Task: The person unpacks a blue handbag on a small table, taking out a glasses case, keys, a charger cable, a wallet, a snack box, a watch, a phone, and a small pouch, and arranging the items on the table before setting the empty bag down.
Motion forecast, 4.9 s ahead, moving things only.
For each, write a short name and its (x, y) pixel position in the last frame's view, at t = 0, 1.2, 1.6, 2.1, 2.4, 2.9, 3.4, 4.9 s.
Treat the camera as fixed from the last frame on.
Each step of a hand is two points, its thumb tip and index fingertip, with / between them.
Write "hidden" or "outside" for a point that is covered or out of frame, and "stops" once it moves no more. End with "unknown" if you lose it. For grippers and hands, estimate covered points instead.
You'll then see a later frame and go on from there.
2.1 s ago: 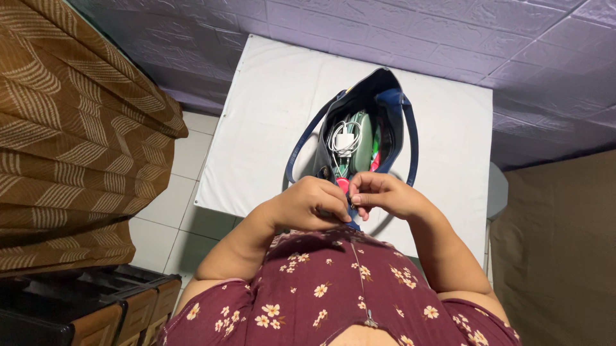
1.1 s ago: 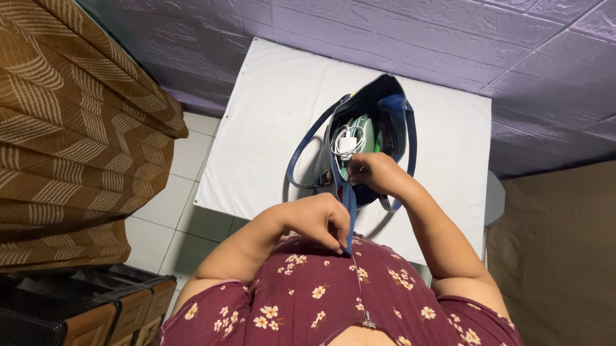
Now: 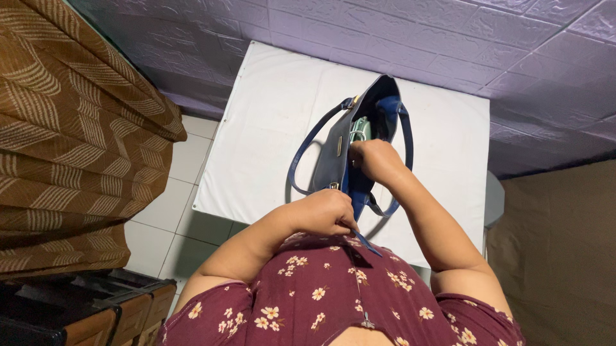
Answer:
blue handbag: (356, 152) (353, 148) (353, 149) (353, 147) (357, 145) (356, 152) (361, 174) (350, 168)
left hand: (348, 234)/(355, 232) (346, 225)/(357, 224) (331, 176)/(313, 195) (321, 175)/(295, 152) (350, 193)/(359, 158) (343, 156)/(334, 125) (331, 108)/(318, 114) (321, 112)/(314, 118)
right hand: (357, 160)/(354, 158) (383, 90)/(377, 86) (369, 189)/(373, 201) (397, 187)/(403, 168) (382, 183)/(399, 145) (386, 94)/(387, 89) (472, 75)/(472, 79) (416, 130)/(415, 133)

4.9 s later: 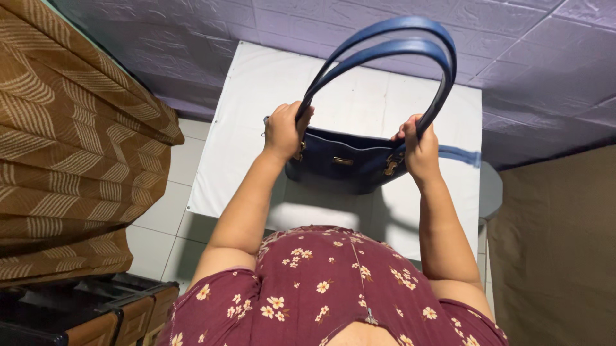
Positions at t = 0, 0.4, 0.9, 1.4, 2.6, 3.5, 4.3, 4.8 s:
blue handbag: (343, 161) (346, 157) (349, 162) (348, 159) (347, 161) (346, 138) stops
left hand: (312, 108)/(306, 114) (310, 122)/(296, 101) (305, 116)/(301, 100) (307, 129)/(291, 104) (306, 110)/(304, 101) (361, 156)/(362, 140) (349, 146)/(331, 141) (341, 130)/(335, 138)
right hand: (406, 122)/(405, 125) (419, 119)/(419, 101) (402, 126)/(411, 110) (402, 136)/(432, 109) (414, 134)/(412, 114) (439, 114)/(418, 112) (380, 138)/(395, 134) (370, 128)/(374, 122)

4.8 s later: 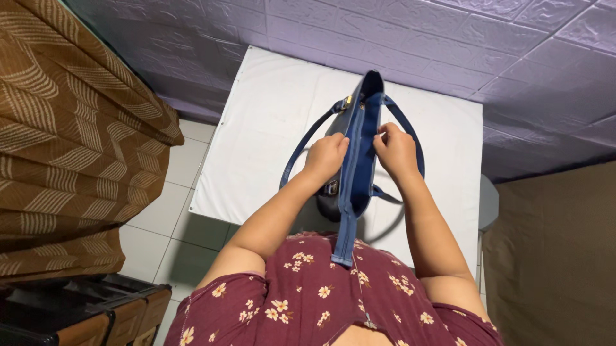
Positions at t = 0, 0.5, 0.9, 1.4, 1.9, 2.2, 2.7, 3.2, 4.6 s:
blue handbag: (354, 150) (349, 148) (350, 150) (349, 152) (352, 147) (352, 145) (354, 145) (353, 145) (335, 159)
left hand: (348, 139)/(341, 146) (345, 140)/(338, 148) (345, 141)/(337, 149) (347, 142)/(338, 151) (347, 148)/(338, 156) (346, 148)/(337, 155) (345, 147)/(334, 155) (344, 147)/(335, 155) (291, 145)/(285, 126)
right hand: (377, 138)/(381, 132) (363, 107)/(364, 106) (367, 102)/(366, 100) (360, 132)/(360, 132) (359, 149)/(361, 151) (353, 165)/(351, 166) (348, 193)/(346, 196) (348, 212)/(351, 214) (370, 175)/(366, 164)

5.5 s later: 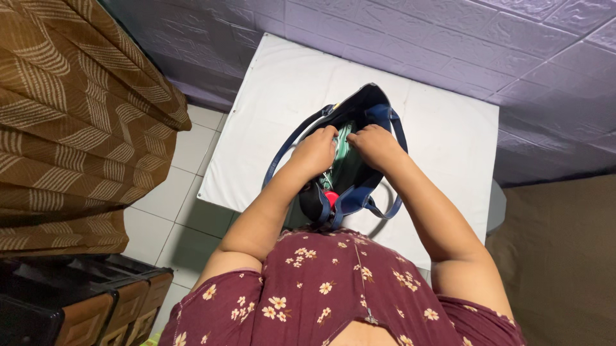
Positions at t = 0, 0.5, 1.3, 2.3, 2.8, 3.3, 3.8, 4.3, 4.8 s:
green glasses case: (347, 163) (352, 163) (388, 154) (433, 125) (423, 108) (433, 105) stops
pink bottle with red cap: (330, 199) (330, 199) (330, 199) (330, 199) (330, 199) (330, 199) (335, 187) (338, 179) (341, 172)
left hand: (335, 142)/(335, 134) (338, 141)/(337, 133) (372, 179)/(377, 145) (369, 159)/(377, 148) (354, 157)/(362, 146) (322, 176)/(324, 170) (316, 217)/(322, 208) (324, 211)/(331, 200) (358, 159)/(347, 128)
right hand: (357, 147)/(353, 144) (374, 158)/(362, 140) (404, 168)/(418, 130) (438, 146)/(446, 121) (439, 116)/(437, 92) (359, 187)/(347, 172) (350, 202)/(338, 195) (354, 193)/(344, 181) (341, 184)/(342, 144)

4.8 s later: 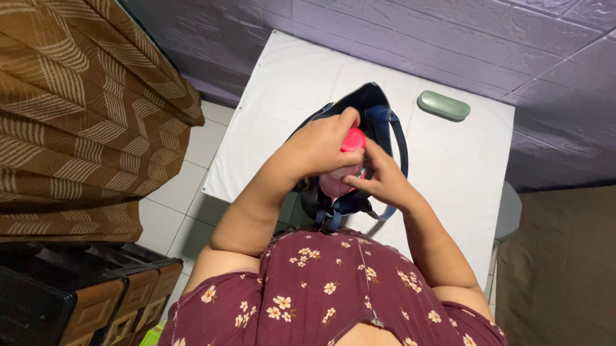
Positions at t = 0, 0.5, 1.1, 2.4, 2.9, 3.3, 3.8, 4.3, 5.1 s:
pink bottle with red cap: (344, 165) (412, 151) (517, 113) (505, 111) stops
colorful Tessa tissue pack: (363, 166) (363, 166) (363, 166) (363, 166) (364, 172) (364, 177) (375, 139) (395, 130) (464, 153)
left hand: (363, 155)/(353, 124) (387, 184)/(402, 141) (388, 181)/(395, 151) (330, 158)/(335, 155) (314, 160)/(314, 160) (324, 163)/(325, 161) (360, 124)/(348, 78) (353, 121)/(353, 108) (362, 130)/(369, 121)
right hand: (346, 181)/(349, 140) (434, 152)/(457, 110) (514, 110)/(556, 89) (365, 178)/(360, 163) (366, 182)/(369, 177) (369, 158)/(372, 152) (396, 142)/(392, 117) (434, 151)/(431, 131) (506, 158)/(500, 152)

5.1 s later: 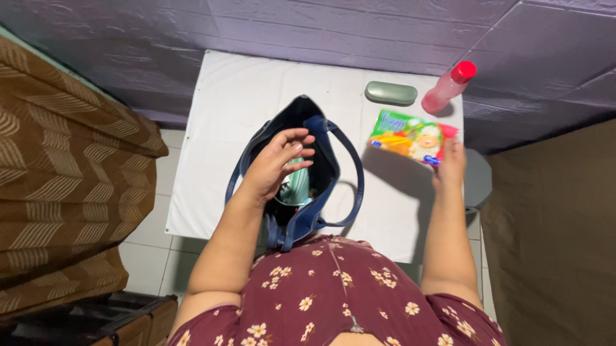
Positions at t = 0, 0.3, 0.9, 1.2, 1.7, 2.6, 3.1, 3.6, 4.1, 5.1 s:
colorful Tessa tissue pack: (413, 137) (395, 146) (388, 120) (387, 121) (374, 121) stops
white charger with coiled cable: (286, 183) (286, 183) (286, 183) (286, 183) (276, 177) (283, 168) (290, 174) (287, 180) (290, 150) (302, 158)
left hand: (298, 144)/(305, 133) (304, 147)/(311, 138) (295, 154)/(300, 143) (272, 160)/(274, 151) (268, 166)/(269, 166) (276, 175)/(284, 145) (283, 174)/(296, 158) (277, 188)/(282, 162) (286, 153)/(278, 139) (304, 160)/(299, 146)
right hand: (451, 134)/(446, 129) (396, 145)/(417, 128) (362, 135)/(374, 114) (362, 138)/(378, 114) (290, 193)/(284, 181) (298, 181)/(294, 174) (301, 178)/(297, 171) (305, 177)/(301, 170) (309, 167)/(310, 138) (334, 152)/(328, 147)

